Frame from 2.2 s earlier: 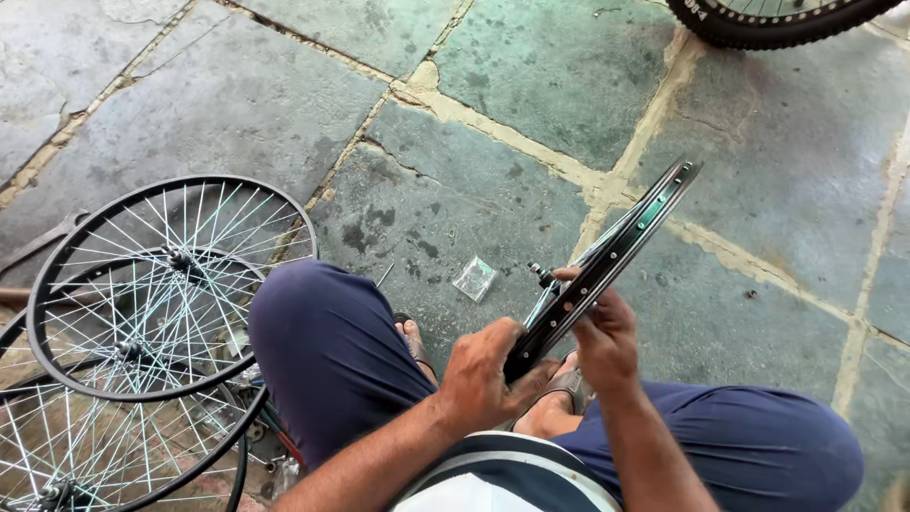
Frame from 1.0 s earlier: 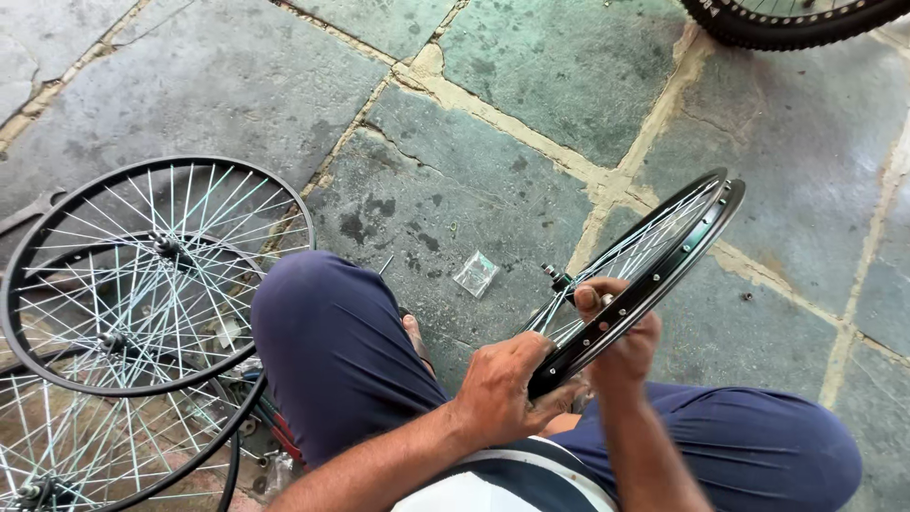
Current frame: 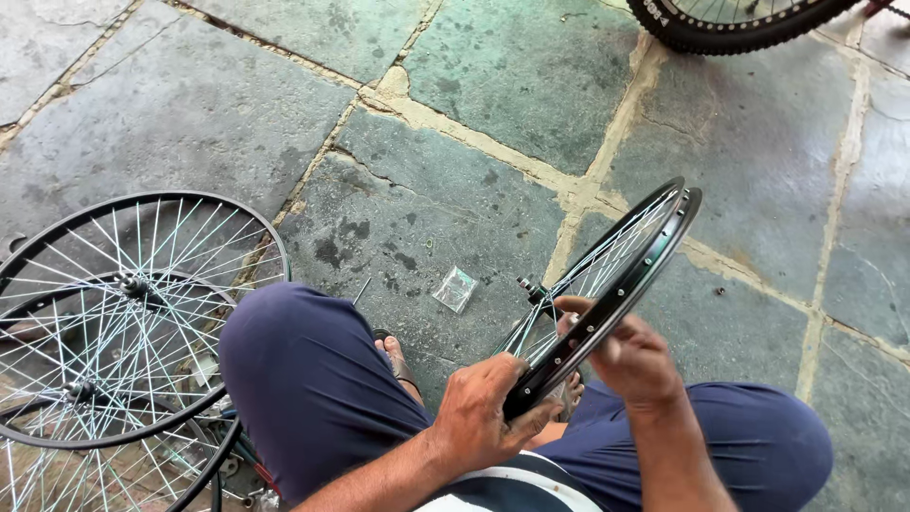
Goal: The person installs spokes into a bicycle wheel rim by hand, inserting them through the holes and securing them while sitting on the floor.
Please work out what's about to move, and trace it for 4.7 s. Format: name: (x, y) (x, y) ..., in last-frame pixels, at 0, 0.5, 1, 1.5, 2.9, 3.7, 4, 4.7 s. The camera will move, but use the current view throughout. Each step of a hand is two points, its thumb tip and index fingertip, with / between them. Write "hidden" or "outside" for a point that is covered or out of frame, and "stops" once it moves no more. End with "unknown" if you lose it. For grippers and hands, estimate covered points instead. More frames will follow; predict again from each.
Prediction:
black-rimmed spoked bicycle wheel: (600, 296) (602, 298) (615, 279) (544, 256) (589, 293) stops
small silver spoke wrench: (573, 319) (574, 317) (750, 339) (665, 312) hidden (581, 308) (571, 311) hidden
left hand: (556, 408)/(527, 383) (551, 410)/(525, 382) (559, 280)/(556, 272) (526, 332)/(502, 259) (526, 409)/(523, 372) (527, 417)/(528, 379) (525, 415)/(524, 380) (520, 413)/(524, 377)
right hand: (591, 352)/(568, 319) (596, 344)/(600, 330) (751, 363)/(755, 356) (664, 340)/(675, 327) (577, 310)/(593, 298) (575, 314)/(591, 303) (582, 324)/(586, 301) (586, 346)/(586, 323)

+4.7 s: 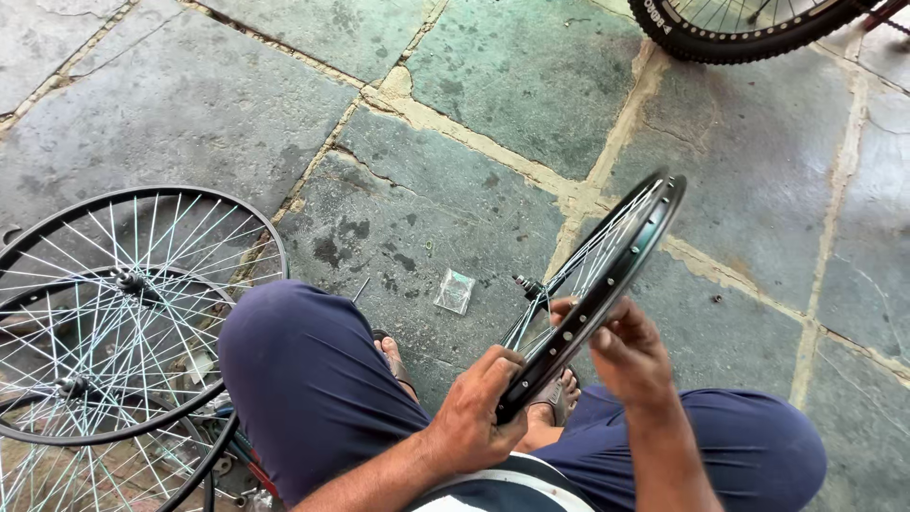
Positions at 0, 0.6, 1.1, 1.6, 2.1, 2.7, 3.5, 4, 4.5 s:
black-rimmed spoked bicycle wheel: (591, 293) (594, 293) (597, 285) (588, 274) (598, 280) stops
left hand: (517, 409)/(522, 372) (520, 410)/(522, 373) (532, 397)/(534, 350) (549, 370)/(547, 288) (563, 380)/(529, 274) (563, 386)/(524, 275) (553, 379)/(557, 292) (556, 381)/(536, 282) (570, 387)/(525, 275)
right hand: (584, 341)/(585, 319) (579, 327)/(586, 298) (615, 306)/(613, 294) (590, 314)/(581, 298) (563, 323)/(572, 299) (565, 339)/(549, 297) (590, 334)/(594, 317) stops

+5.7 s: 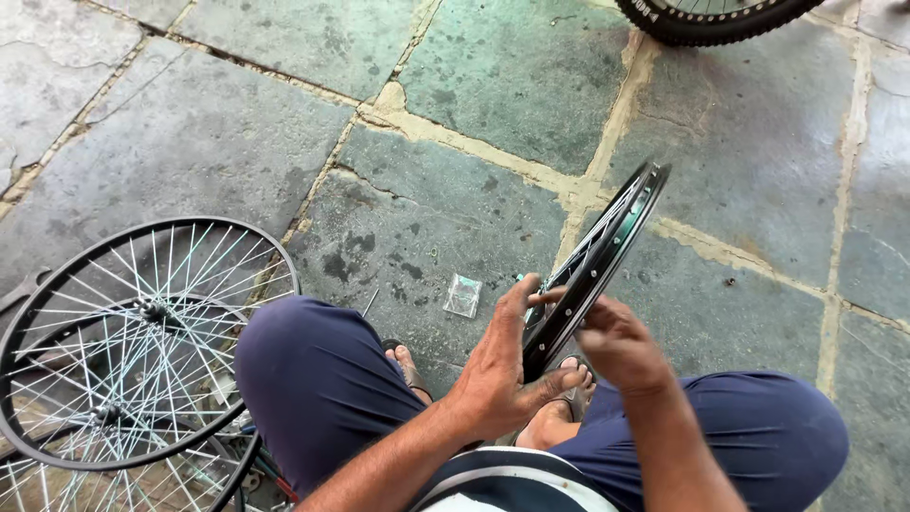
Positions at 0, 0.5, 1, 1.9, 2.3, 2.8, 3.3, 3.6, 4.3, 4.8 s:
black-rimmed spoked bicycle wheel: (593, 270) (593, 274) (594, 275) (571, 275) (570, 281) (574, 276) (576, 277) (583, 279) (584, 285) (576, 281)
small silver spoke wrench: hidden hidden hidden hidden hidden hidden hidden (557, 293) (577, 268) hidden
left hand: (580, 382)/(526, 278) (580, 386)/(528, 281) (577, 387)/(527, 283) (548, 377)/(529, 294) (547, 390)/(526, 306) (549, 393)/(513, 298) (552, 393)/(505, 295) (554, 393)/(507, 296) (530, 404)/(537, 324) (546, 362)/(543, 267)
right hand: (562, 325)/(555, 304) (577, 345)/(568, 311) (578, 335)/(557, 302) (581, 309)/(582, 289) (583, 287)/(560, 274) (592, 286)/(567, 280) (547, 308)/(545, 272) (560, 305)/(573, 286) (601, 287)/(605, 271) (580, 300)/(578, 279)

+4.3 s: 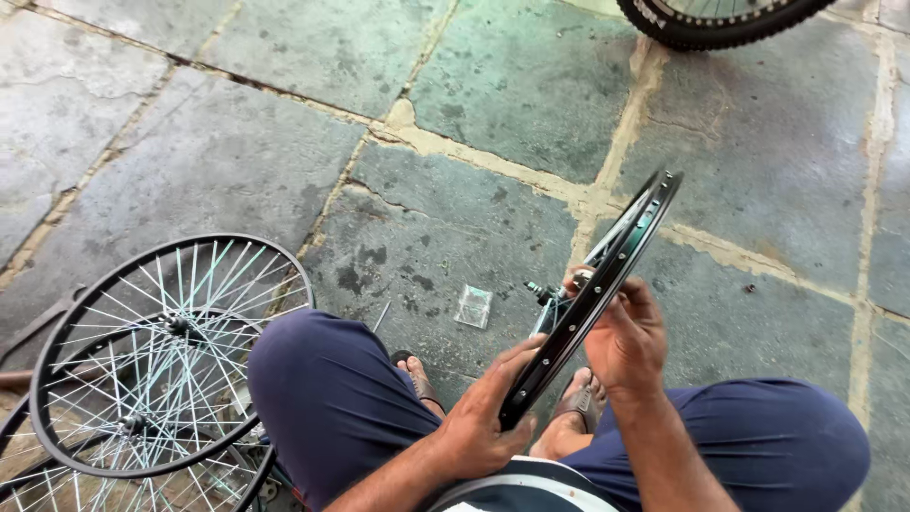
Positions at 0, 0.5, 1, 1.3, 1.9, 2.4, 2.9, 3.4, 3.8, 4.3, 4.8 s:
black-rimmed spoked bicycle wheel: (589, 296) (579, 292) (578, 293) (583, 293) (559, 310) (563, 316) (572, 309) (572, 308) (553, 297) (553, 296) (561, 296)
small silver spoke wrench: (582, 279) hidden hidden hidden hidden hidden (563, 294) (563, 289) (596, 257) hidden hidden
left hand: (537, 417)/(542, 337) (553, 374)/(546, 279) (555, 375)/(531, 277) (558, 378)/(524, 272) (556, 286)/(577, 286) (556, 293)/(583, 290) (554, 300)/(582, 294) (542, 297)/(566, 289) (537, 372)/(535, 294) (542, 370)/(521, 270) (547, 375)/(516, 272)
right hand: (607, 298)/(610, 281) (587, 311)/(584, 290) (567, 310)/(582, 284) (575, 324)/(575, 282) (563, 324)/(573, 287) (556, 314)/(573, 280) (567, 300)/(586, 277) (568, 307)/(582, 283) (600, 280)/(598, 266) (593, 293)/(579, 281) (542, 311)/(544, 282)

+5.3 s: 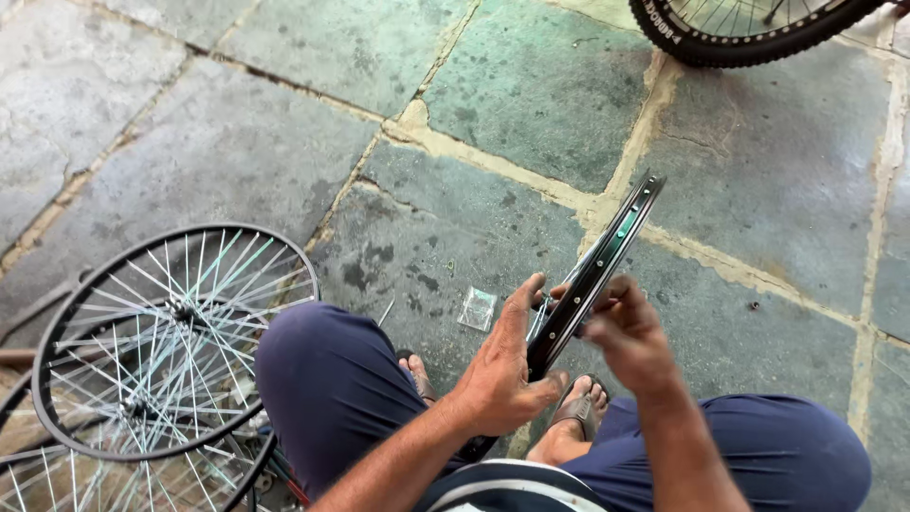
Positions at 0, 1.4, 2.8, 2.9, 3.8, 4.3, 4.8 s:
small silver spoke wrench: hidden hidden hidden (569, 306) (576, 301) (574, 303) (623, 266)
left hand: (563, 378)/(531, 274) (560, 372)/(562, 275) (571, 294)/(592, 310) (563, 298)/(591, 303) (570, 308)/(589, 297) (568, 290)/(593, 291) (561, 372)/(564, 287)
right hand: (574, 321)/(584, 304) (591, 317)/(598, 305) (564, 325)/(573, 285) (570, 313)/(589, 287) (576, 305)/(597, 294) (577, 308)/(594, 282) (630, 284)/(625, 270)

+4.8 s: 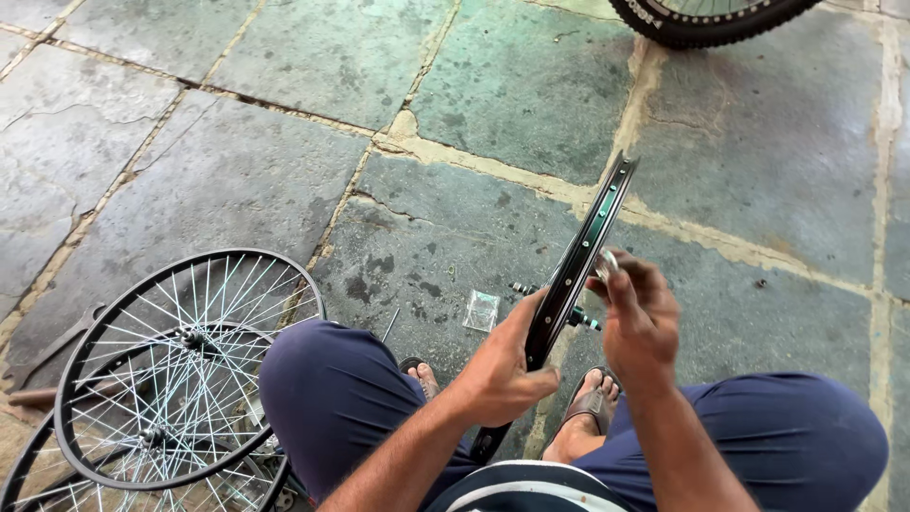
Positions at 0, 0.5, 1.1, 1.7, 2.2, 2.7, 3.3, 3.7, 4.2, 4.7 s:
small silver spoke wrench: (607, 263) (571, 297) hidden hidden hidden hidden hidden (602, 289) hidden hidden
left hand: (551, 374)/(549, 289) (543, 367)/(523, 265) (540, 367)/(522, 266) (547, 373)/(511, 267) (550, 381)/(508, 273) (545, 380)/(506, 275) (550, 386)/(506, 281) (542, 396)/(541, 296) (558, 376)/(545, 267) (557, 316)/(557, 271)
right hand: (616, 280)/(610, 267) (587, 289)/(578, 282) (563, 304)/(564, 292) (555, 302)/(565, 278) (558, 291)/(578, 282) (545, 290)/(548, 281) (550, 307)/(571, 304) (599, 311)/(607, 298) (588, 302)/(591, 284) (565, 285)/(585, 270)

